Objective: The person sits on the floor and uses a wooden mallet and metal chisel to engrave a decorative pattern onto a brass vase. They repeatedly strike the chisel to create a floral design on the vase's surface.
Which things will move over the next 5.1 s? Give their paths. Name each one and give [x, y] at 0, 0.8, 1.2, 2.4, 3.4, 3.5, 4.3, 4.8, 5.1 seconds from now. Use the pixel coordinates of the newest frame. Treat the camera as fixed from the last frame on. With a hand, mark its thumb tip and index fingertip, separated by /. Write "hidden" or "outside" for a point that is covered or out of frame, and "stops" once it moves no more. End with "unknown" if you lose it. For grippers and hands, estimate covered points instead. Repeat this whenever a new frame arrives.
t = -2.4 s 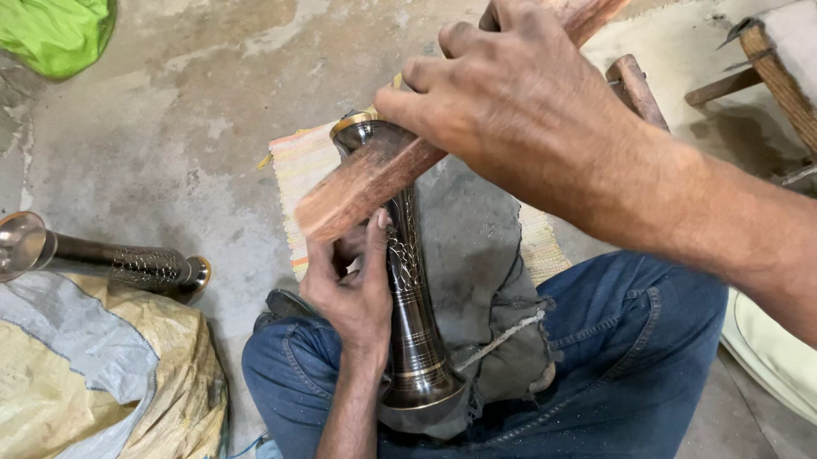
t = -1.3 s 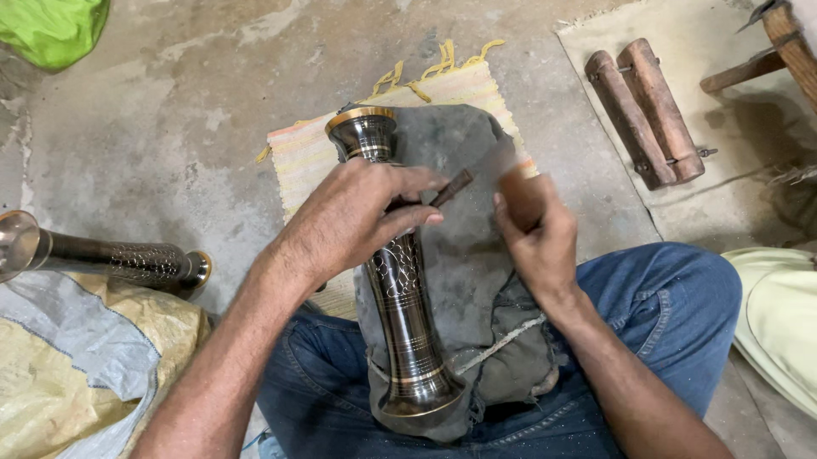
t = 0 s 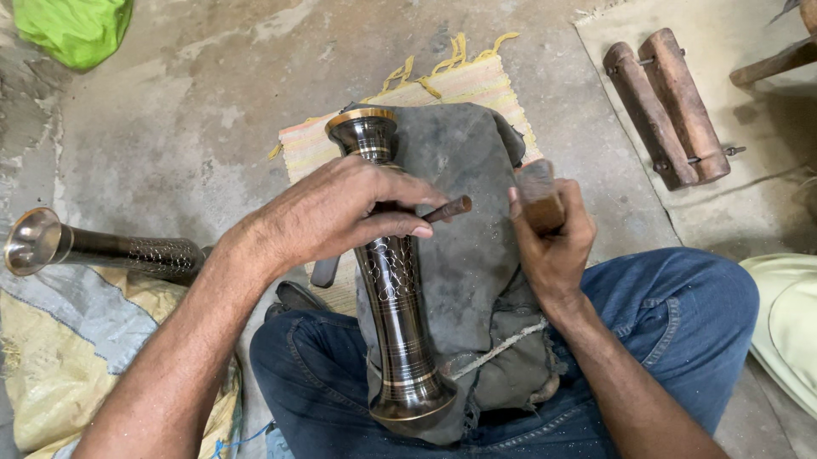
wooden mallet stick: [543, 207] [558, 198] [474, 382] [374, 80] [514, 204] [530, 200] [523, 210] [557, 206] [522, 223]
small metal chisel: [440, 213] [431, 216] [290, 197] [331, 186] [403, 208] [409, 207] [389, 190] [400, 220] [400, 220]
dark engraved brass vase: [389, 268] [389, 268] [385, 262] [360, 265] stops
left hand: [427, 240]/[441, 204] [415, 241]/[431, 206] [305, 203]/[301, 177] [349, 201]/[329, 184] [392, 230]/[409, 196] [393, 234]/[412, 198] [379, 219]/[390, 173] [380, 240]/[406, 208] [385, 238]/[403, 208]
right hand: [511, 198]/[533, 193] [529, 213]/[538, 188] [449, 404]/[409, 400] [396, 86]/[375, 53] [514, 199]/[535, 178] [517, 202]/[535, 185] [526, 209]/[529, 183] [518, 195]/[550, 187] [519, 205]/[535, 197]

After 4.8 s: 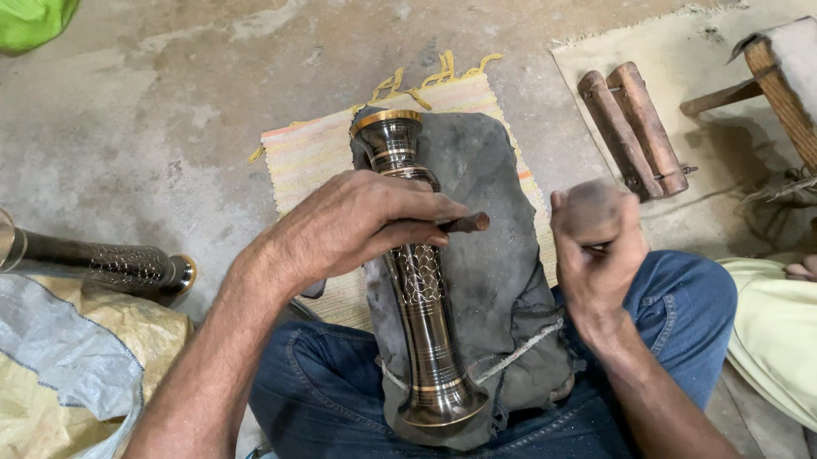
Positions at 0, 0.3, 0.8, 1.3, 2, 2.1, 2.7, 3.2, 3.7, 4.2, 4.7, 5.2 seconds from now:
wooden mallet stick: [592, 217] [555, 232] [540, 165] [485, 104] [505, 87] [505, 94] [523, 144] [565, 212] [562, 205] [567, 212] [520, 161] [511, 122]
small metal chisel: [454, 226] [453, 225] [417, 191] [358, 192] [399, 174] [399, 173] [426, 176] [461, 208] [444, 192] [452, 212] [428, 186] [384, 177]
left hand: [436, 245]/[457, 214] [441, 243]/[455, 214] [410, 221]/[410, 181] [379, 198]/[361, 192] [410, 189]/[397, 151] [411, 192]/[396, 155] [426, 198]/[419, 160] [444, 233]/[458, 202] [433, 223]/[448, 189] [433, 236]/[454, 201] [423, 215]/[423, 177] [396, 192]/[388, 158]
right hand: [553, 206]/[587, 199] [550, 216]/[570, 209] [531, 190]/[542, 162] [483, 103]/[484, 93] [511, 116]/[519, 80] [513, 117]/[528, 76] [532, 166]/[553, 137] [548, 228]/[561, 203] [551, 222]/[568, 187] [557, 216]/[572, 194] [534, 177]/[544, 155] [517, 133]/[526, 106]

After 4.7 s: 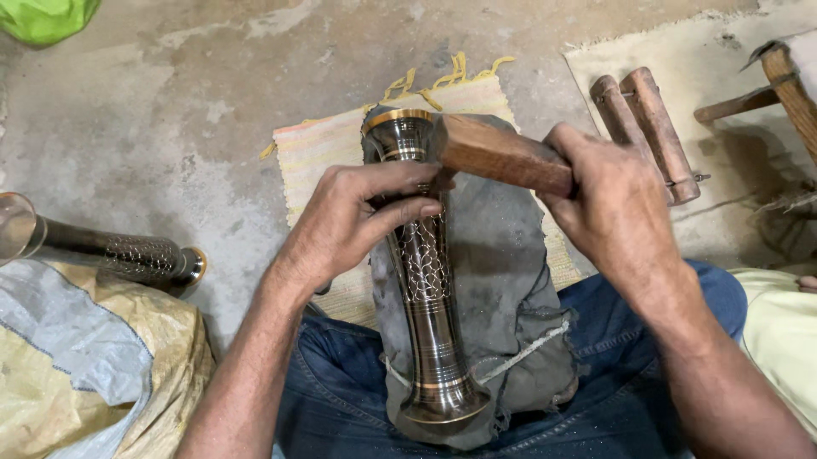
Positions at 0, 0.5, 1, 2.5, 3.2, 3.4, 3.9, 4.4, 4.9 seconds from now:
wooden mallet stick: [530, 163] [522, 123] [424, 59] [540, 180] [532, 141] [501, 113] [471, 75] [485, 108] [476, 119]
small metal chisel: [438, 185] [394, 175] [361, 180] [441, 197] [418, 175] [382, 172] [391, 167] [398, 176] [387, 185]
left hand: [432, 214]/[432, 176] [406, 190]/[397, 156] [380, 186]/[360, 170] [433, 221]/[450, 186] [413, 202]/[415, 161] [394, 193]/[390, 154] [402, 195]/[398, 162] [405, 201]/[404, 171] [396, 209]/[391, 179]
right hand: [543, 179]/[554, 157] [528, 135]/[538, 108] [434, 66]/[427, 36] [558, 180]/[575, 155] [535, 154]/[552, 136] [509, 144]/[525, 113] [486, 107]/[483, 76] [491, 126]/[484, 83] [477, 142]/[476, 97]

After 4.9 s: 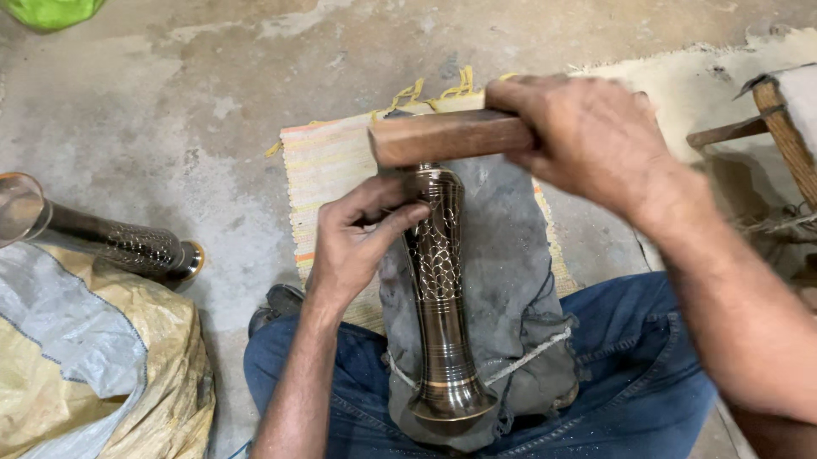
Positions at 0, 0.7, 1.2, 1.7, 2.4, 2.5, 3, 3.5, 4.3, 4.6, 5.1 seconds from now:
wooden mallet stick: [500, 131] [481, 134] [509, 44] [542, 107] [537, 154] [535, 155] [560, 150] [561, 137] [512, 82] [466, 51] [527, 77]
small metal chisel: [411, 189] [408, 163] [412, 163] [445, 156] [498, 171] [482, 160] [501, 183] [487, 162] [385, 163] [387, 166] [420, 152]
left hand: [418, 212]/[414, 183] [427, 178]/[396, 152] [435, 176]/[397, 154] [456, 174]/[437, 136] [493, 201]/[500, 159] [479, 190]/[478, 147] [486, 207]/[499, 174] [481, 190]/[480, 150] [405, 166]/[384, 156] [408, 173]/[378, 160] [432, 166]/[412, 134]
right hand: [500, 154]/[502, 111] [468, 170]/[482, 125] [516, 70]/[520, 27] [544, 120]/[545, 84] [528, 158]/[540, 143] [529, 157]/[544, 139] [526, 147]/[544, 139] [545, 155]/[553, 130] [515, 92]/[512, 69] [488, 64]/[484, 39] [532, 84]/[536, 55]

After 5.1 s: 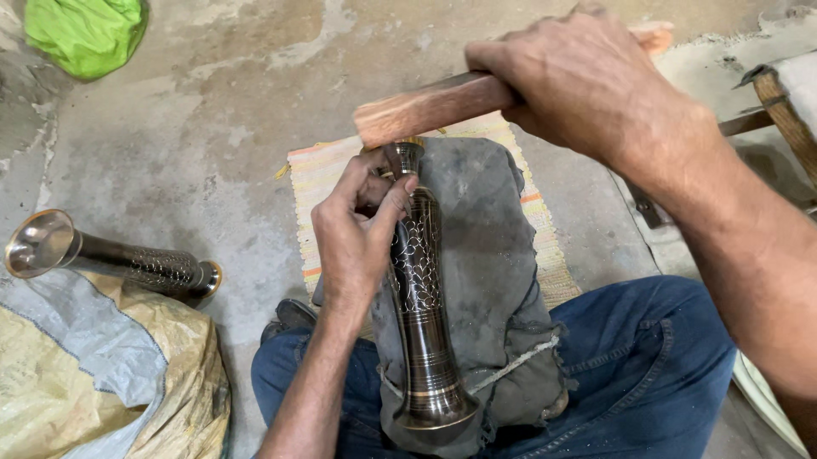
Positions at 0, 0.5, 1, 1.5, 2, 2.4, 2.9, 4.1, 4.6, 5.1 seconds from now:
wooden mallet stick: [492, 89] [549, 119] [535, 175] [513, 97] [433, 63] [422, 72] [497, 110] [513, 115] [446, 75] [471, 102]
small metal chisel: [397, 170] [441, 161] [446, 187] [412, 161] [353, 180] [361, 168] [414, 165] [414, 162] [361, 169] [406, 167]
left hand: [409, 182]/[388, 153] [438, 187]/[435, 149] [438, 208]/[447, 170] [414, 189]/[403, 153] [375, 183]/[346, 177] [382, 179]/[353, 158] [417, 180]/[410, 148] [415, 184]/[407, 145] [377, 182]/[361, 160] [417, 179]/[394, 157]
right hand: [497, 95]/[496, 67] [534, 169]/[553, 148] [542, 184]/[558, 160] [518, 133]/[528, 111] [453, 74]/[451, 49] [444, 72]/[436, 50] [509, 125]/[514, 91] [525, 132]/[536, 117] [448, 79]/[444, 62] [479, 116]/[480, 86]

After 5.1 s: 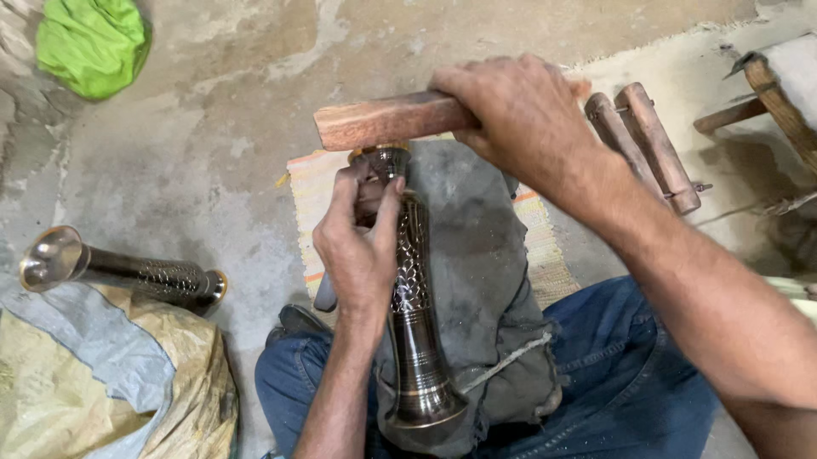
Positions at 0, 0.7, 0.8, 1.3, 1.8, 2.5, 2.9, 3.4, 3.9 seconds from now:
wooden mallet stick: [444, 111] [502, 114] [494, 114] [513, 184] [516, 186] [498, 131] [480, 92] [478, 109] [485, 136]
small metal chisel: [384, 176] [409, 166] [414, 165] [450, 178] [456, 191] [391, 160] [409, 157] [382, 171] [423, 165]
left hand: [396, 187]/[372, 167] [417, 185]/[399, 163] [422, 186]/[409, 154] [445, 205]/[448, 173] [447, 214]/[455, 181] [406, 176]/[389, 148] [411, 183]/[401, 149] [397, 190]/[376, 161] [424, 193]/[414, 162]
right hand: [453, 124]/[451, 96] [509, 129]/[508, 97] [510, 144]/[517, 119] [509, 206]/[518, 180] [512, 195]/[529, 180] [505, 150]/[514, 121] [497, 120]/[502, 96] [482, 110]/[472, 85] [502, 155]/[515, 126]

